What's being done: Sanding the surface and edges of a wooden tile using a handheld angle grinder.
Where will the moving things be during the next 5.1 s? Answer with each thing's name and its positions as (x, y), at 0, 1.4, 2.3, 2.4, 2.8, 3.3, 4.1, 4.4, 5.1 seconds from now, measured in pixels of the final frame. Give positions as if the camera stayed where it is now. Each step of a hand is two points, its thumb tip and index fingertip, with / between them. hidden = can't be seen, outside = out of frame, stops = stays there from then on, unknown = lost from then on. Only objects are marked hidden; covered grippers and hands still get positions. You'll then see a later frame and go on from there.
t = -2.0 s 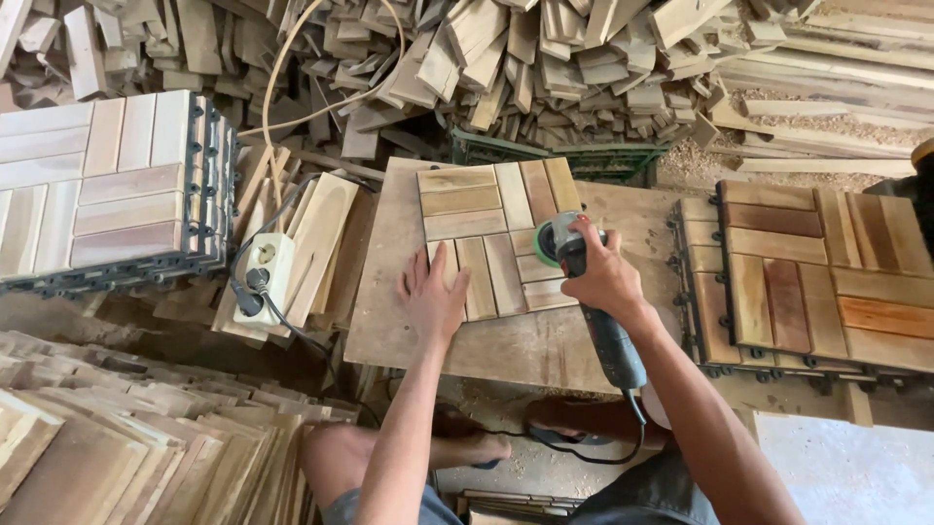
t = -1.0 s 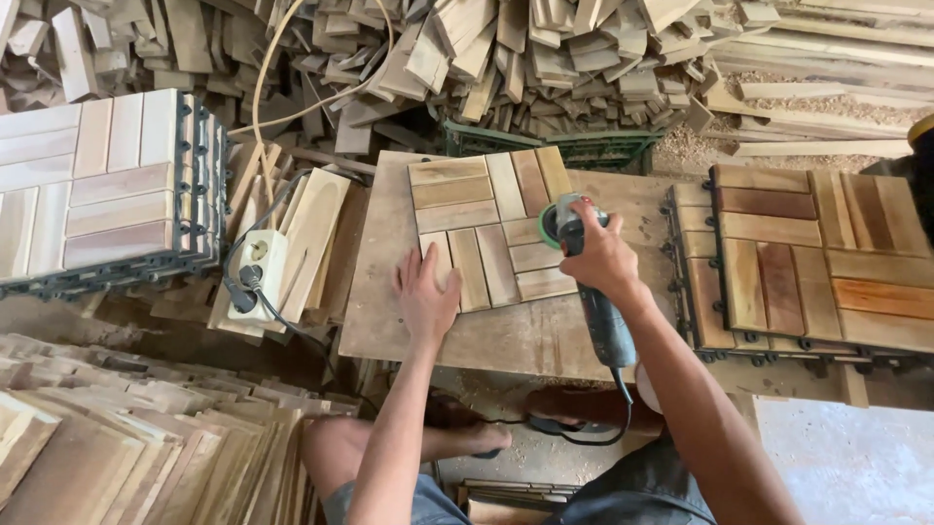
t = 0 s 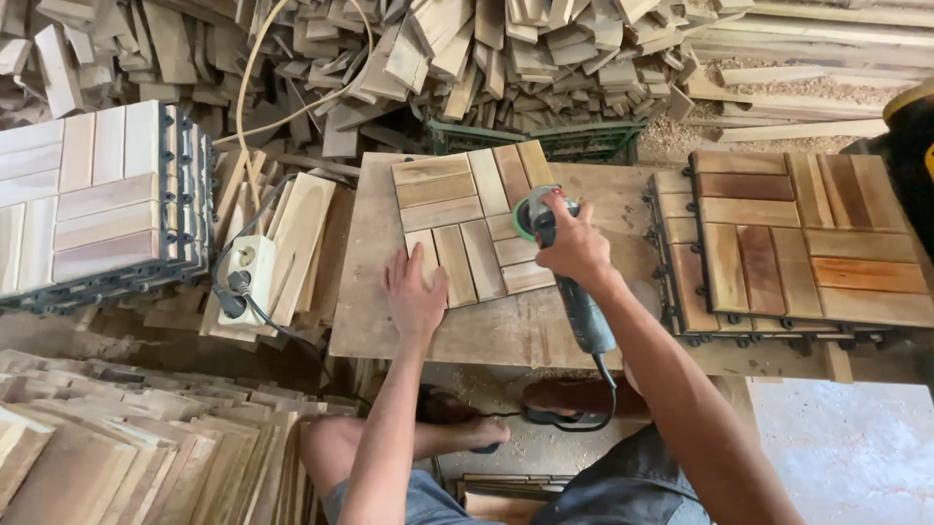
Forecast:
angle grinder with green sanding disc: (568, 270) (578, 262) (536, 265) (544, 264) (569, 263) (590, 261) (547, 262) (536, 265) (544, 264)
right hand: (543, 256)/(544, 202) (553, 251)/(558, 194) (512, 256)/(507, 200) (520, 254)/(515, 198) (544, 251)/(545, 196) (566, 248)/(573, 190) (525, 253)/(524, 196) (509, 254)/(506, 198) (519, 255)/(517, 198)

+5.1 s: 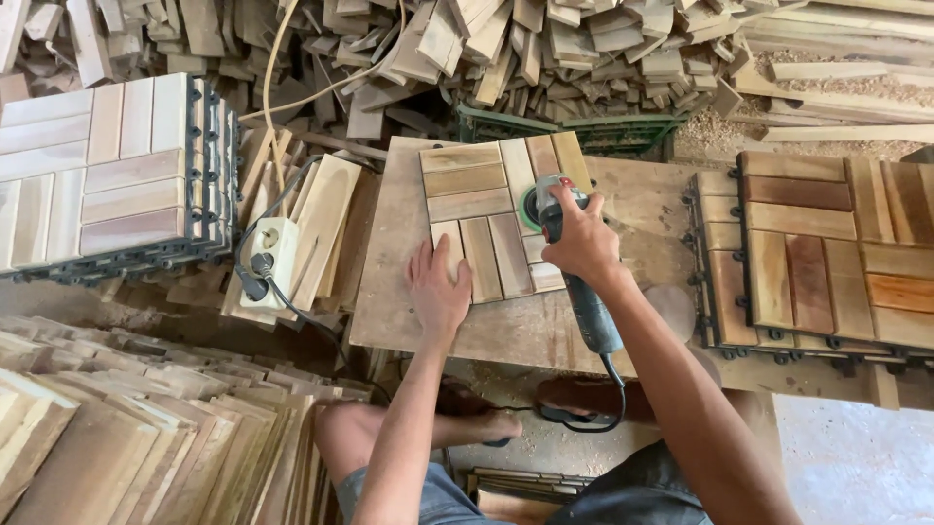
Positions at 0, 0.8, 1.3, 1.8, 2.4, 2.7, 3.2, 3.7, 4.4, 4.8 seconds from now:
angle grinder with green sanding disc: (576, 264) (584, 263) (591, 263) (601, 262) (619, 264) (625, 266) (632, 267) (635, 267) (587, 272) (571, 273)
right hand: (551, 253)/(552, 193) (559, 254)/(560, 192) (569, 252)/(569, 192) (580, 253)/(583, 192) (596, 253)/(604, 191) (601, 255)/(611, 193) (608, 258)/(621, 194) (612, 256)/(623, 195) (561, 260)/(564, 200) (545, 260)/(541, 201)

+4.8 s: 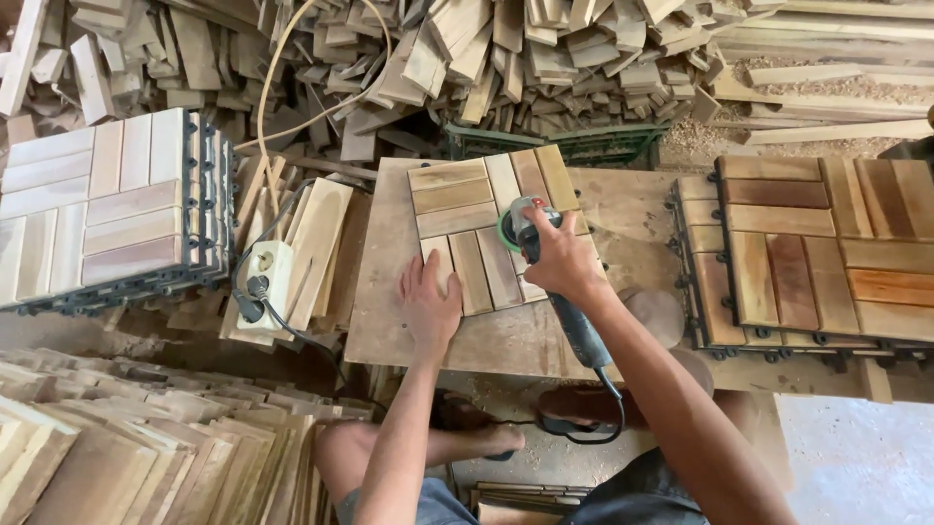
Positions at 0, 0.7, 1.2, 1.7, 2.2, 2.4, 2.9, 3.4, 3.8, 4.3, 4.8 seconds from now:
angle grinder with green sanding disc: (558, 281) (605, 271) (615, 271) (567, 277) (582, 274) (600, 272) (625, 274) (584, 283) (566, 290) (602, 284) (615, 285)
right hand: (532, 270)/(525, 213) (579, 261)/(582, 202) (592, 262)/(597, 201) (542, 268)/(539, 210) (554, 260)/(553, 206) (574, 260)/(575, 204) (598, 264)/(606, 204) (559, 267)/(557, 214) (538, 275)/(530, 224) (577, 272)/(575, 213) (591, 274)/(591, 214)

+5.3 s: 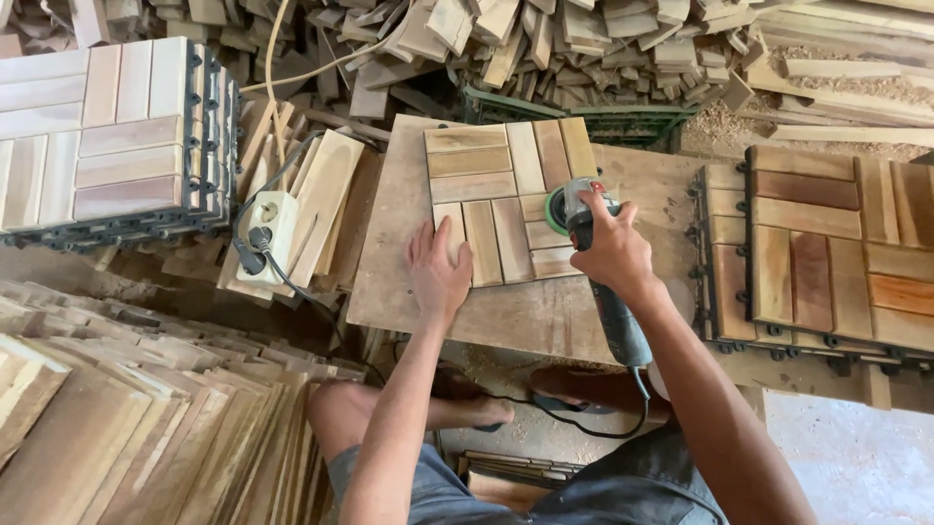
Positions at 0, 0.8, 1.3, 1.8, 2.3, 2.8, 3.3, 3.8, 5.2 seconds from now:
angle grinder with green sanding disc: (603, 271) (616, 269) (608, 269) (606, 269) (617, 268) (627, 271) (639, 274) (643, 273) (570, 284)
right hand: (580, 259)/(582, 198) (595, 257)/(600, 195) (588, 258)/(591, 194) (587, 257)/(588, 192) (596, 257)/(600, 193) (607, 260)/(613, 196) (618, 261)/(626, 198) (622, 258)/(630, 199) (540, 269)/(533, 212)

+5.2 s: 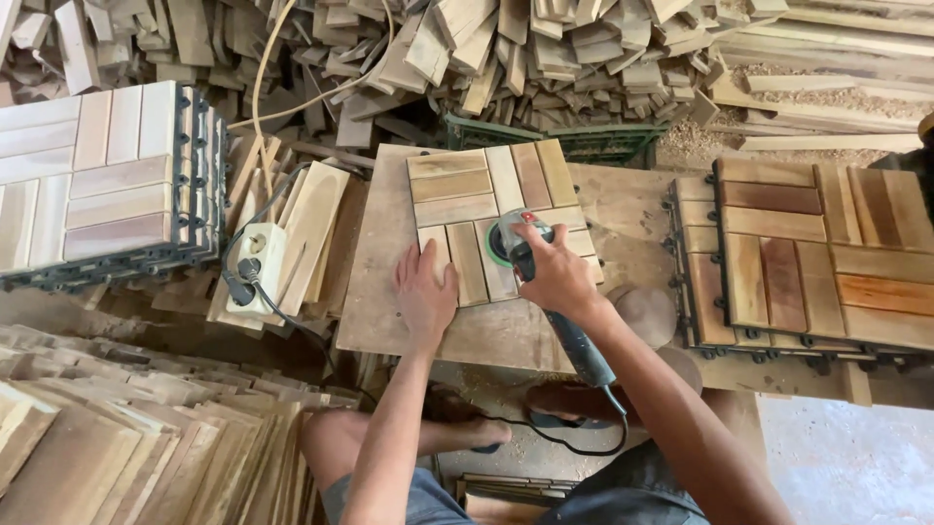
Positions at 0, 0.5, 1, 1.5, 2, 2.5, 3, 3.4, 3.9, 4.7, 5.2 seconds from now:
angle grinder with green sanding disc: (555, 298) (598, 295) (611, 291) (550, 290) (590, 276) (584, 269) (555, 266) (595, 262) (570, 265) (587, 261) (607, 262)
right hand: (524, 284)/(514, 230) (570, 280)/(569, 224) (586, 276)/(590, 217) (522, 279)/(514, 225) (566, 262)/(568, 207) (561, 252)/(565, 198) (527, 249)/(528, 199) (574, 249)/(580, 192) (545, 246)/(552, 194) (564, 245)/(568, 192) (586, 251)/(594, 193)

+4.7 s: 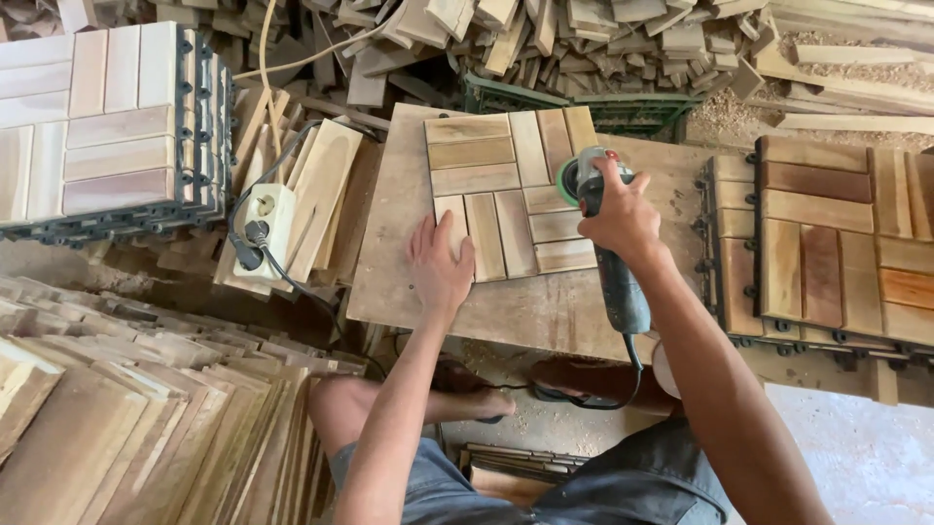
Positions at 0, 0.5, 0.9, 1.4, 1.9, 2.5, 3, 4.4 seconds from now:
angle grinder with green sanding disc: (610, 241) (632, 243) (622, 245) (584, 252) (608, 247) (612, 251) (588, 248) (611, 248)
right hand: (587, 223)/(596, 165) (610, 231)/(624, 168) (603, 231)/(614, 169) (562, 235)/(563, 177) (585, 230)/(593, 171) (592, 236)/(599, 176) (564, 231)/(568, 173) (591, 232)/(598, 173)

